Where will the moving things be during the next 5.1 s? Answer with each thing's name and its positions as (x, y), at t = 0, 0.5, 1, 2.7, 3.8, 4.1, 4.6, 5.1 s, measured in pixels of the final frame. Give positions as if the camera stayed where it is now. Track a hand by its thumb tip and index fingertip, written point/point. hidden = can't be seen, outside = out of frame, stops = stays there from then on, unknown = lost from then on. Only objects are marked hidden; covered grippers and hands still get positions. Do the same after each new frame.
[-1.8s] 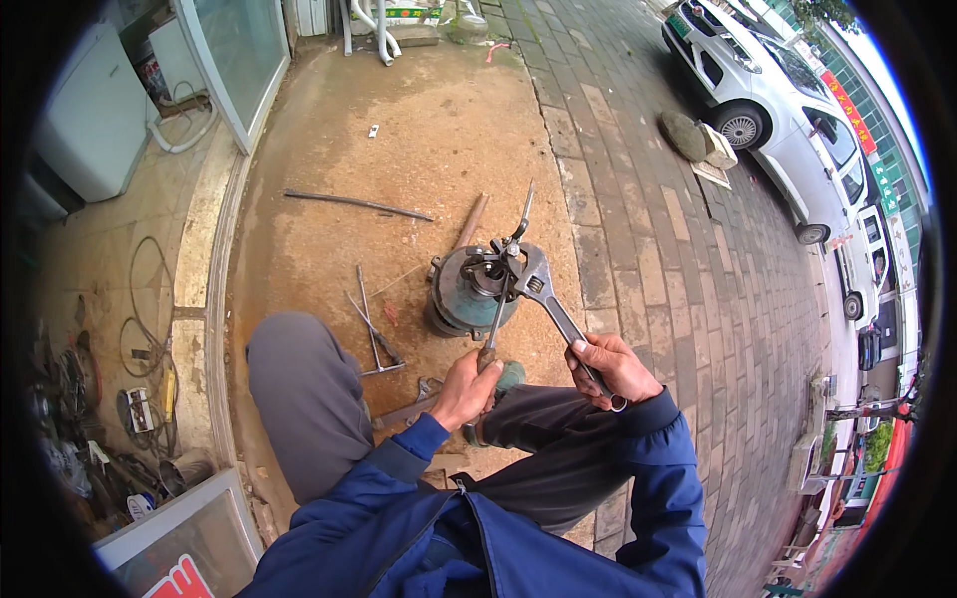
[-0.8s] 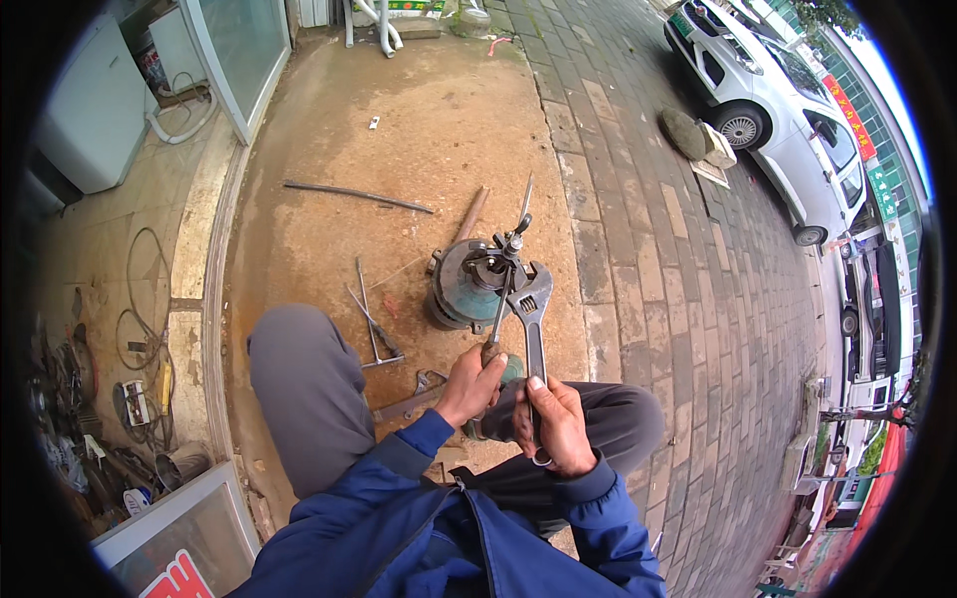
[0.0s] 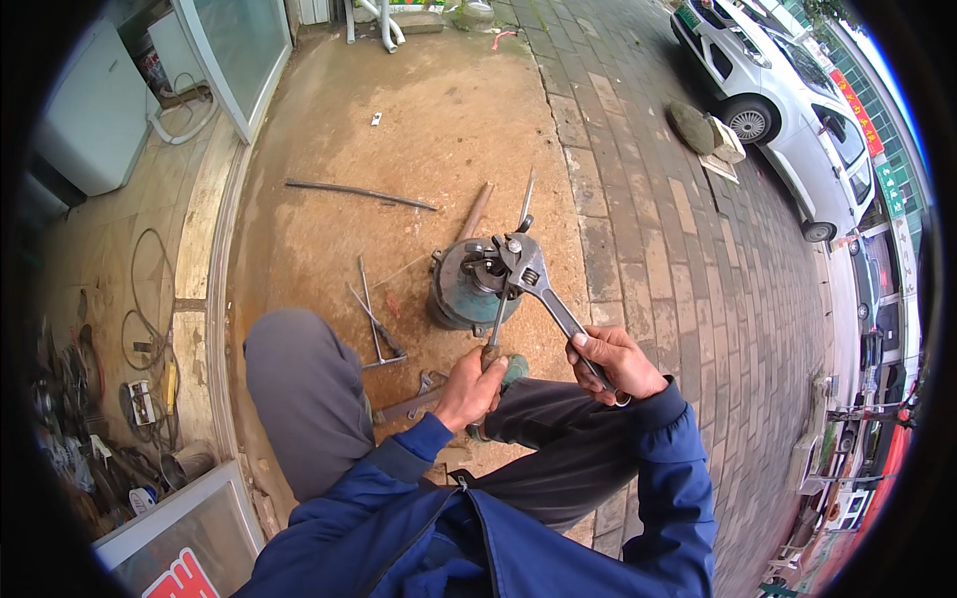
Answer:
adjustable wrench: (558, 311) (492, 336) (567, 315) (574, 308) (564, 318) (573, 306) (466, 327) (562, 331)
long screwdriver: (504, 293) (523, 218) (511, 281) (511, 283) (510, 280) (507, 285) (499, 296) (508, 280)
left hand: (504, 360)/(498, 369) (498, 364)/(498, 371) (504, 360)/(497, 370) (505, 360)/(498, 371) (505, 359)/(499, 370) (503, 359)/(497, 371) (495, 358)/(468, 350) (503, 359)/(499, 370)
right hand: (578, 335)/(574, 361) (479, 358)/(460, 374) (585, 340)/(580, 365) (594, 329)/(593, 355) (582, 346)/(577, 372) (593, 327)/(593, 352) (454, 351)/(432, 363) (576, 358)/(569, 388)

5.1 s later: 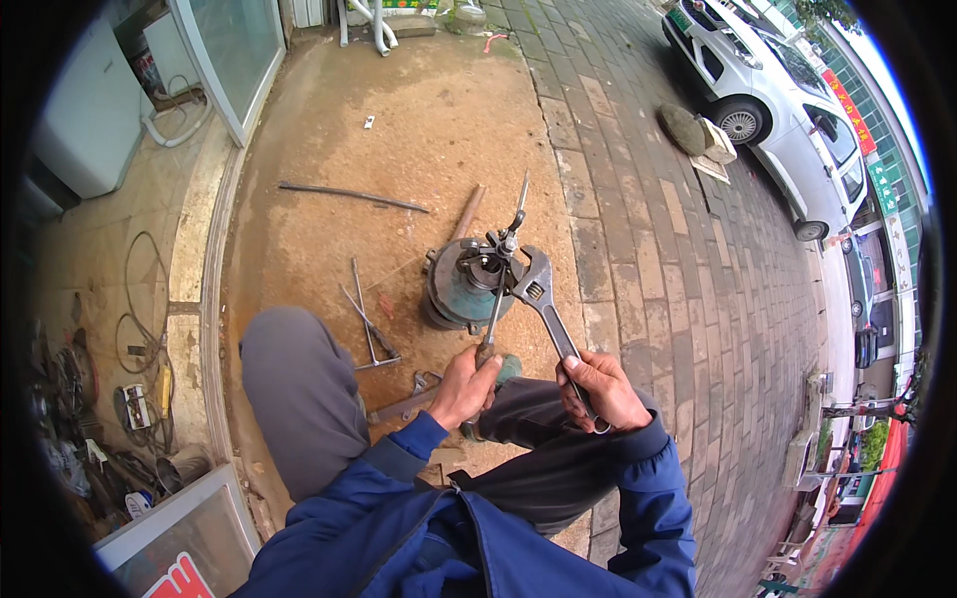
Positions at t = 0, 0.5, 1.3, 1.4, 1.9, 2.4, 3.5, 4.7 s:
adjustable wrench: (556, 329) (572, 304) (498, 340) (516, 354) (572, 305) (545, 319) (567, 300) (563, 325)
long screwdriver: (502, 280) (504, 282) (528, 216) (503, 281) (505, 278) (496, 295) (507, 277) (506, 278)
right hand: (570, 355)/(564, 384) (594, 320)/(594, 347) (482, 368)/(463, 383) (517, 383)/(499, 403) (594, 325)/(594, 352) (562, 341)/(558, 368) (589, 317)/(590, 345) (582, 352)/(575, 378)

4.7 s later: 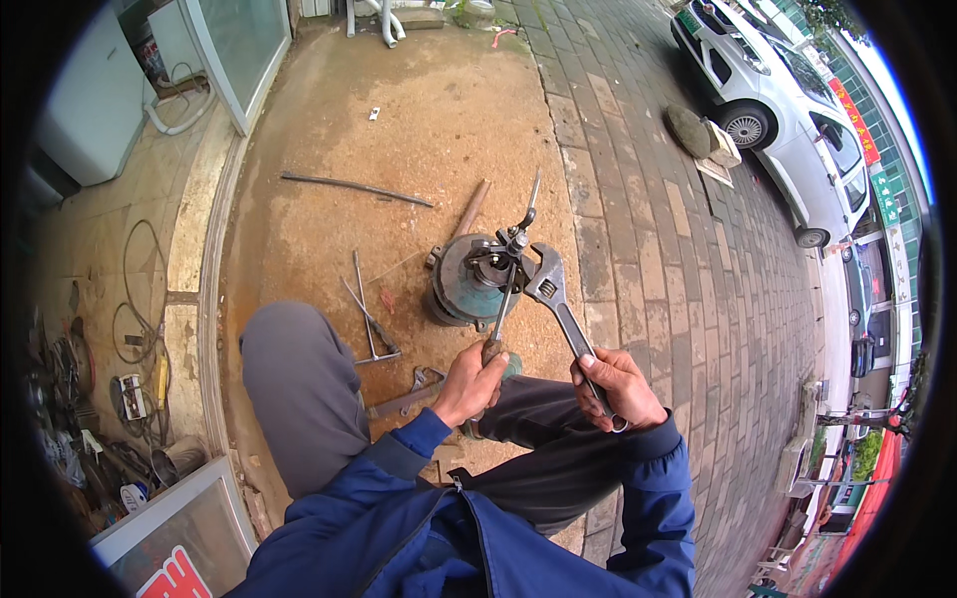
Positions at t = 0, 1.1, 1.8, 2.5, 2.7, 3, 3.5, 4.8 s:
adjustable wrench: (570, 327) (492, 329) (579, 306) (488, 326) (490, 324) (564, 342) (580, 304) (558, 340)
long screwdriver: (511, 277) (523, 207) (513, 277) (522, 212) (522, 208) (512, 273) stops
left hand: (506, 355)/(499, 366) (466, 367)/(478, 368) (506, 353)/(498, 364) (486, 356)/(491, 349) (503, 349)/(491, 350) (508, 351)/(501, 362) stops
right hand: (587, 355)/(580, 381) (486, 354)/(462, 369) (602, 325)/(600, 351) (482, 352)/(462, 366) (477, 351)/(455, 366) (570, 372)/(556, 396) (603, 322)/(604, 349) (563, 373)/(548, 397)

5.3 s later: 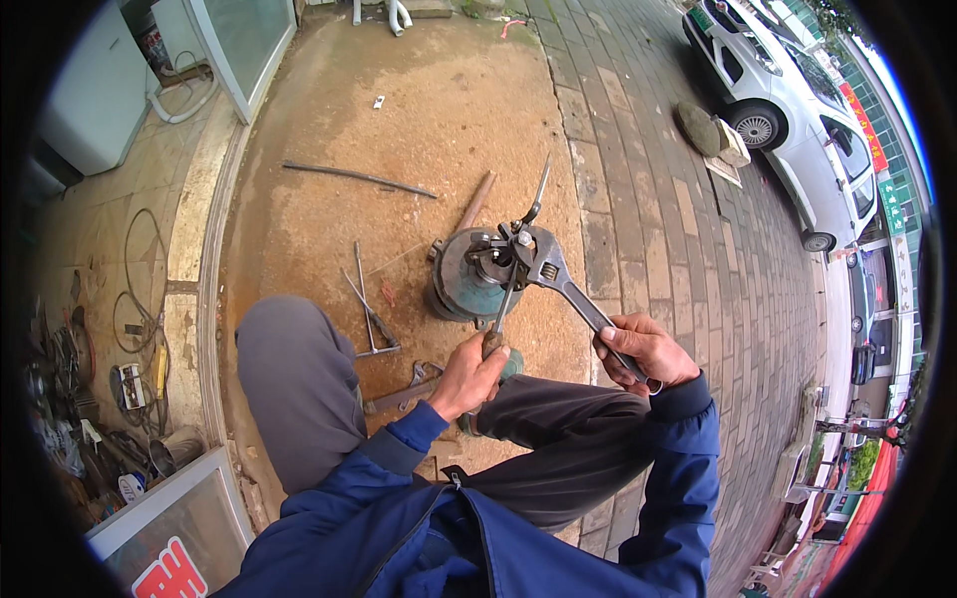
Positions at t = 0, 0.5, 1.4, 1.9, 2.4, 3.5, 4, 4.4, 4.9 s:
adjustable wrench: (583, 306) (509, 337) (580, 318) (574, 311) (478, 325) (547, 328) (522, 355) (575, 314) (511, 317)
long screwdriver: (513, 275) (533, 213) (519, 271) (516, 276) (524, 207) (505, 293) (519, 273) (514, 268) (492, 248)
metal three-jaw bearing puller: (513, 248) (517, 253) (519, 247) (514, 248) (510, 249) (505, 251) (519, 248) (512, 245) (481, 256)
left hand: (506, 349)/(499, 359) (506, 348)/(501, 349) (509, 350)/(500, 361) (511, 351)/(503, 363) (503, 347)/(494, 338) (506, 347)/(501, 356) (515, 351)/(507, 355) (506, 349)/(497, 360) (487, 341)/(487, 347)
right hand: (607, 325)/(606, 353) (494, 361)/(479, 372) (597, 344)/(593, 370) (595, 335)/(593, 363) (467, 351)/(445, 364) (557, 354)/(546, 379) (519, 383)/(499, 400) (597, 342)/(591, 368) (513, 353)/(498, 375)

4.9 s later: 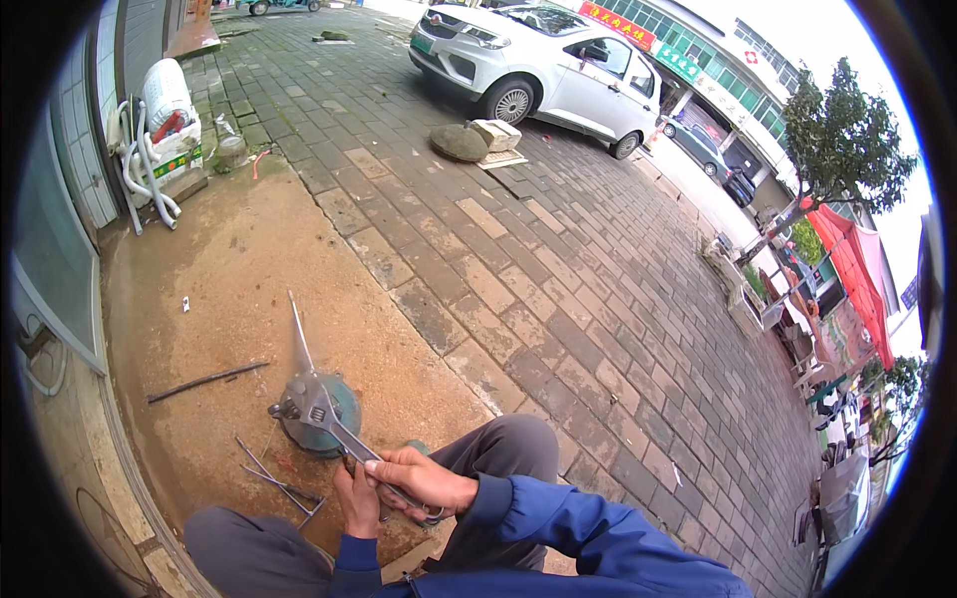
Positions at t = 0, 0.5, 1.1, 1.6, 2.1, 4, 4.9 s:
adjustable wrench: (347, 438) (363, 471) (393, 408) (391, 394) (374, 430) (390, 409) (368, 437)
long screwdriver: (317, 389) (328, 379) (346, 403) (344, 403) (336, 393) stops
metal three-jaw bearing puller: (296, 408) (314, 388) stops
right hand: (367, 463)/(370, 485) (370, 502)/(365, 519) (421, 416)/(436, 438) (415, 400)/(432, 419) (389, 439)/(398, 461) (417, 419)/(431, 439) (378, 456)/(383, 477)

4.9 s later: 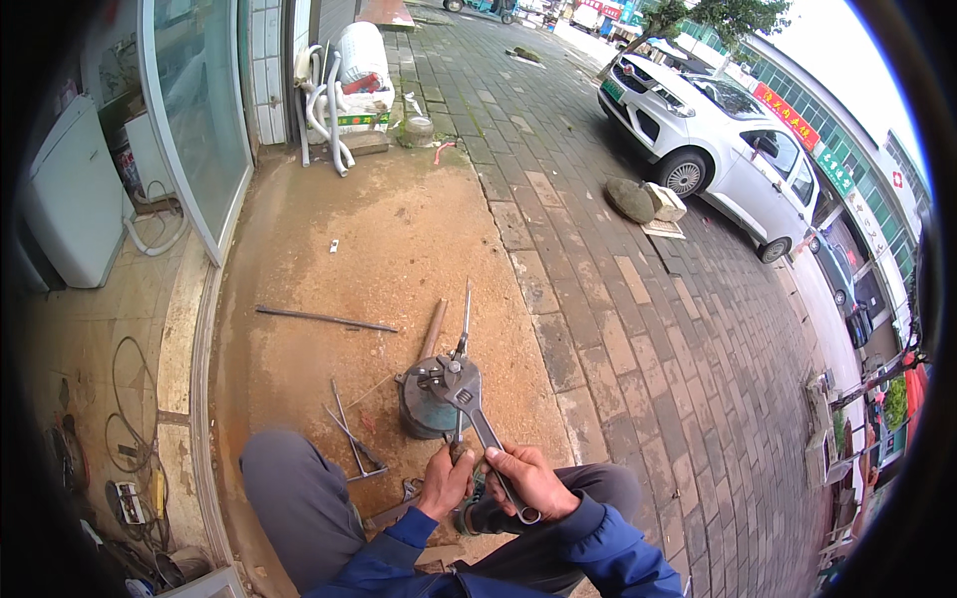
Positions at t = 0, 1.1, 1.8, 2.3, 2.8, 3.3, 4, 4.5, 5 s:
adjustable wrench: (483, 431) (395, 426) (449, 341) (477, 296) (446, 301) (522, 252) (591, 405) (577, 399) (581, 413)
long screwdriver: (461, 386) (463, 373) (468, 441) (482, 418) (483, 403) (489, 377) (339, 368) (350, 439) (408, 461)
metal three-jaw bearing puller: (450, 374) (450, 375) (460, 369) (466, 365) (460, 374) (445, 366) (337, 400) (359, 409) (405, 411)
left hand: (466, 450)/(466, 459) (470, 451)/(468, 460) (476, 461)/(472, 471) (480, 467)/(477, 476) (472, 470)/(462, 472) (465, 452)/(461, 450) (344, 414)/(342, 425) (351, 445)/(358, 457) (431, 426)/(399, 371)
right hand: (485, 450)/(479, 470) (315, 479)/(328, 466) (299, 263)/(320, 271) (427, 198)/(449, 212) (402, 209)/(416, 226) (603, 114)/(597, 147) (639, 330)/(631, 349) (599, 319)/(605, 344) (596, 319)/(603, 340)

